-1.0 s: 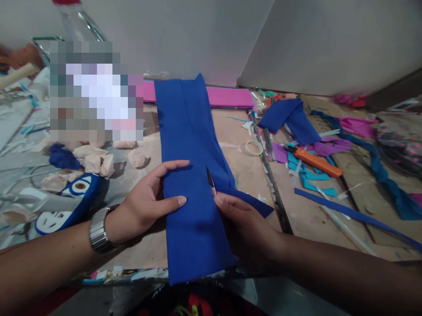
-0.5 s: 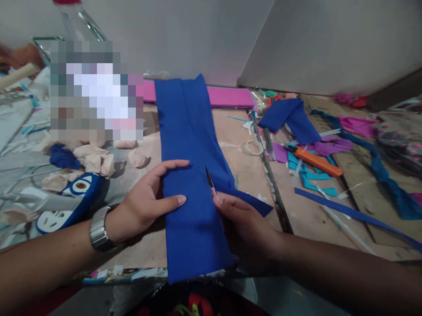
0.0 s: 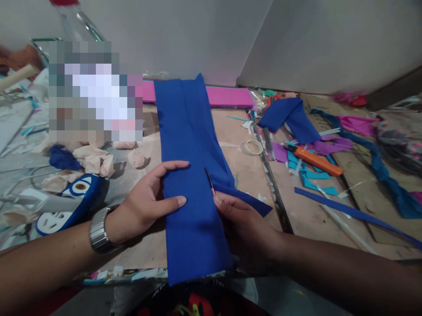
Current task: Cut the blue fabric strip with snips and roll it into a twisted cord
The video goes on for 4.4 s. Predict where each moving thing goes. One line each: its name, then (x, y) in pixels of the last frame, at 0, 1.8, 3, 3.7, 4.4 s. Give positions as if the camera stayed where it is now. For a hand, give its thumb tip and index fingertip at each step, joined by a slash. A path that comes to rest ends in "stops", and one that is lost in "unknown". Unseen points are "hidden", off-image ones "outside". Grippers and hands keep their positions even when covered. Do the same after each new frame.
left hand: (187, 199)/(187, 165) (184, 196)/(182, 159) (190, 208)/(189, 166) (191, 211)/(191, 166) (183, 186)/(184, 161)

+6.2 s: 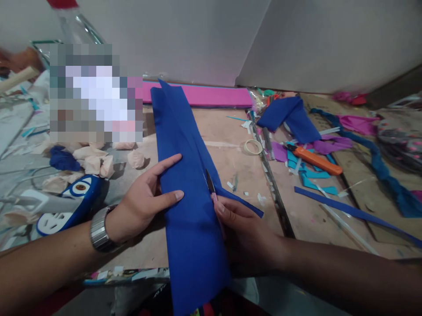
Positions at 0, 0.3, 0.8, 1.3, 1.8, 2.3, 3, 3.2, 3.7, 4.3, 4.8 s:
left hand: (186, 191)/(179, 155) (185, 189)/(176, 153) (184, 187)/(175, 152) (184, 191)/(176, 151) (187, 201)/(185, 160) (188, 202)/(186, 160) (187, 201)/(184, 159) (186, 201)/(184, 159) (187, 201)/(184, 156) (189, 207)/(187, 158) (186, 199)/(187, 160)
right hand: (211, 199)/(204, 211) (210, 200)/(199, 208) (208, 200)/(196, 209) (209, 200)/(202, 209) (210, 199)/(199, 206) (209, 199)/(201, 208) (207, 197)/(209, 212) (207, 197)/(209, 212) (209, 197)/(208, 211) (209, 195)/(206, 208) (208, 192)/(199, 202)

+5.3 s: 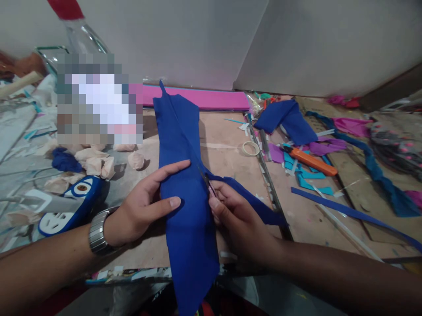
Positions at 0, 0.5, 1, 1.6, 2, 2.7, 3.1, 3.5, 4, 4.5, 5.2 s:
pink-handled snips: (211, 190) (208, 193) (205, 200) (206, 194) (206, 193) (206, 193) (207, 195) (207, 198) (208, 197) (207, 196) (208, 194)
left hand: (182, 198)/(186, 163) (178, 185)/(177, 156) (185, 191)/(179, 160) (180, 187)/(179, 158) (180, 186)/(178, 155) (182, 195)/(183, 160) (182, 195)/(184, 161) (189, 207)/(187, 164) stops
right hand: (208, 195)/(200, 193) (214, 203)/(202, 193) (202, 211)/(203, 216) (205, 206)/(203, 195) (204, 202)/(206, 195) (204, 200)/(204, 205) (205, 201)/(206, 217) (204, 205)/(207, 220) (205, 203)/(208, 221) (205, 202)/(208, 219) (204, 202)/(209, 215)

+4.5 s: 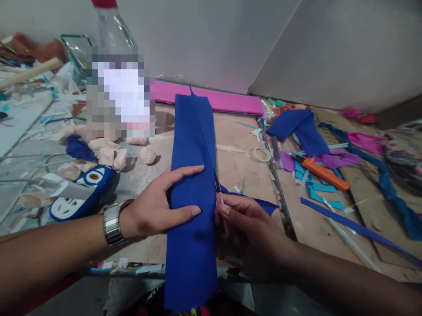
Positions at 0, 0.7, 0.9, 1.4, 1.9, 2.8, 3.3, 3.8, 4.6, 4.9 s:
left hand: (199, 210)/(201, 168) (198, 209)/(200, 166) (199, 208)/(201, 166) (199, 208)/(200, 165) (198, 201)/(199, 162) (200, 203)/(199, 162) (200, 197)/(196, 156) (200, 199)/(196, 157) (201, 204)/(197, 158) (201, 204)/(197, 159)
right hand: (218, 204)/(219, 221) (217, 203)/(219, 218) (217, 203)/(219, 218) (217, 203)/(221, 219) (218, 203)/(221, 219) (221, 199)/(218, 215) (220, 201)/(212, 223) (220, 202)/(217, 232) (219, 200)/(221, 229) (220, 199)/(220, 229)

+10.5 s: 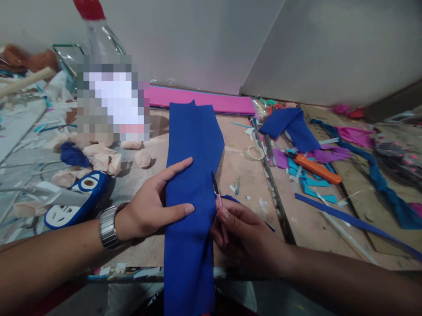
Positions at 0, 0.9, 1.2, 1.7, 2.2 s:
left hand: (195, 207)/(190, 159) (195, 209)/(191, 160) (195, 213)/(192, 161) stops
right hand: (217, 204)/(214, 224) (220, 201)/(218, 231) (220, 199)/(219, 227) (219, 200)/(218, 219) (218, 200)/(216, 216)

